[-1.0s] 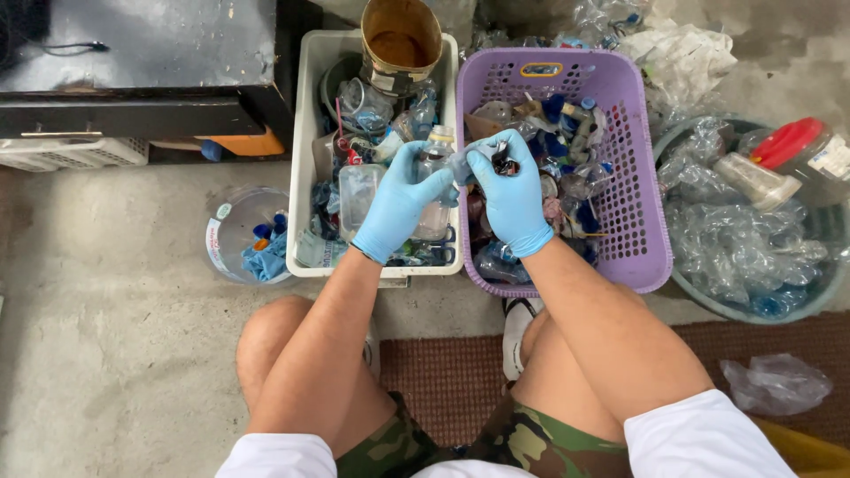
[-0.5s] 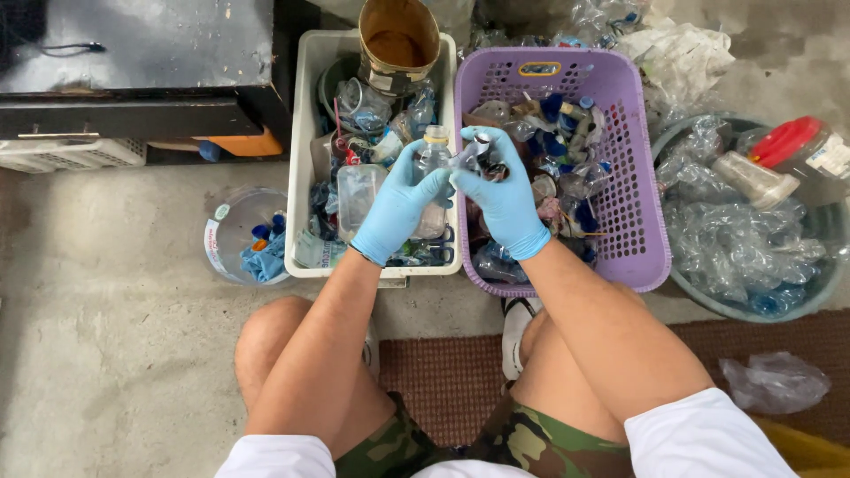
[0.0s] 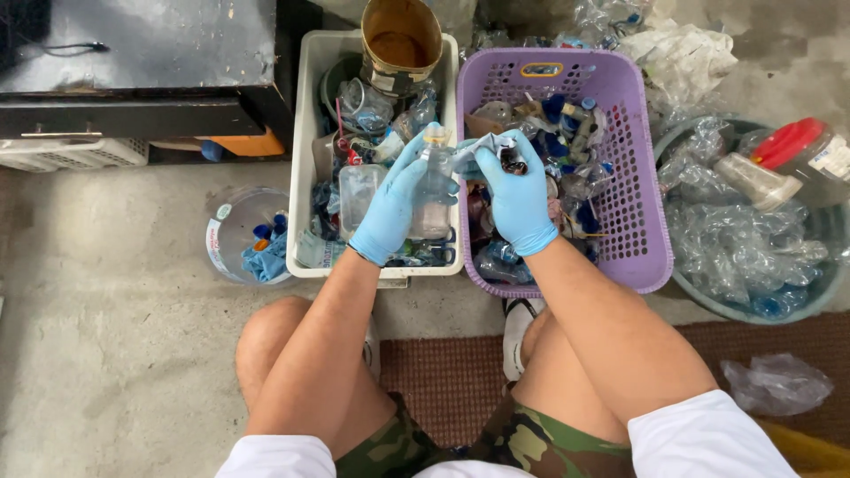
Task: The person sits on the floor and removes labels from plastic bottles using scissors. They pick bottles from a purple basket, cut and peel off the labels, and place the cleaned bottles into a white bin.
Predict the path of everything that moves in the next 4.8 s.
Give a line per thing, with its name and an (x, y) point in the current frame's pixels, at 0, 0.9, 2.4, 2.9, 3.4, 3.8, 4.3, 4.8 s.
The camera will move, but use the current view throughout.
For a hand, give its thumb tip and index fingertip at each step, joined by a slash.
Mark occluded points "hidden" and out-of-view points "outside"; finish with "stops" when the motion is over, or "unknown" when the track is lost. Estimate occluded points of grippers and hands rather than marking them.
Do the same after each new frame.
small clear plastic bottle: (434, 170) (373, 154) (714, 117) (729, 242) (712, 244) hidden hidden hidden
peeled plastic label: (475, 146) (444, 146) hidden hidden hidden hidden hidden hidden
black and green scissors: (511, 159) (482, 159) (534, 184) stops
crumpled clear plastic cup: hidden hidden (595, 184) (595, 184) (595, 184) (595, 184) (592, 173) (600, 165)
left hand: (424, 156)/(430, 126) (370, 134)/(366, 116) (504, 271)/(491, 237) (498, 283)/(486, 246) (501, 268)/(485, 238) (503, 242)/(505, 233) (502, 245)/(506, 235) (509, 244)/(515, 234)
right hand: (475, 145)/(488, 142) (448, 158)/(464, 144) (727, 152)/(736, 135) (729, 263)/(730, 258) (749, 247)/(764, 250) (710, 165)/(726, 148) (576, 192)/(587, 176) (571, 197)/(579, 184)

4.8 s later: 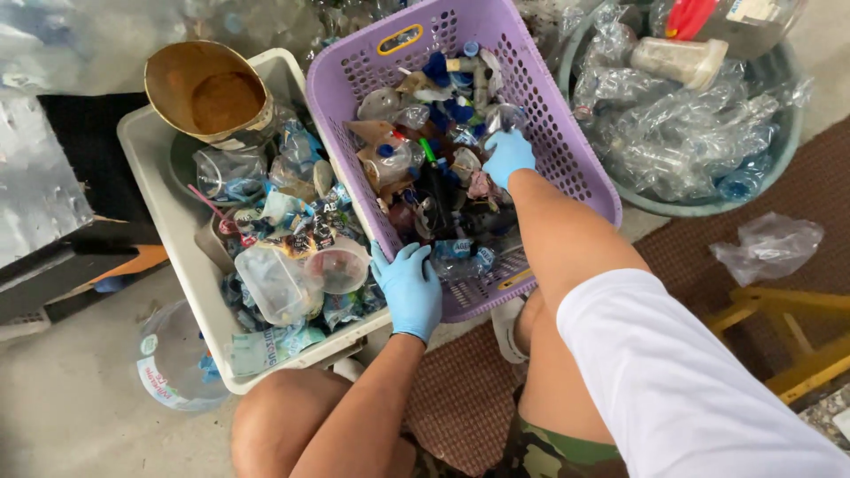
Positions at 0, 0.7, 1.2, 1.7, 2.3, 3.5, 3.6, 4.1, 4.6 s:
crumpled clear plastic cup: (502, 122) (446, 166) (401, 247) (350, 225) (394, 180) (417, 165) (419, 162) (403, 185) (413, 194)
round clear plastic cup: (337, 266) (337, 266) (337, 266) (337, 266) (334, 147) (396, 132) (398, 134) (381, 158) (387, 175)
left hand: (430, 265)/(432, 250) (411, 206)/(429, 193) (376, 194)/(373, 203) (318, 173)/(292, 163) (364, 163)/(359, 134) (422, 192)/(337, 121) (419, 199)/(348, 139) (388, 192)/(388, 193) (390, 203)/(393, 193)
right hand: (486, 167)/(490, 149) (476, 176)/(460, 134) (408, 285)/(400, 246) (362, 253)/(371, 236) (400, 202)/(388, 177) (401, 198)/(401, 115) (405, 197)/(405, 121) (409, 203)/(393, 141) (413, 214)/(394, 140)

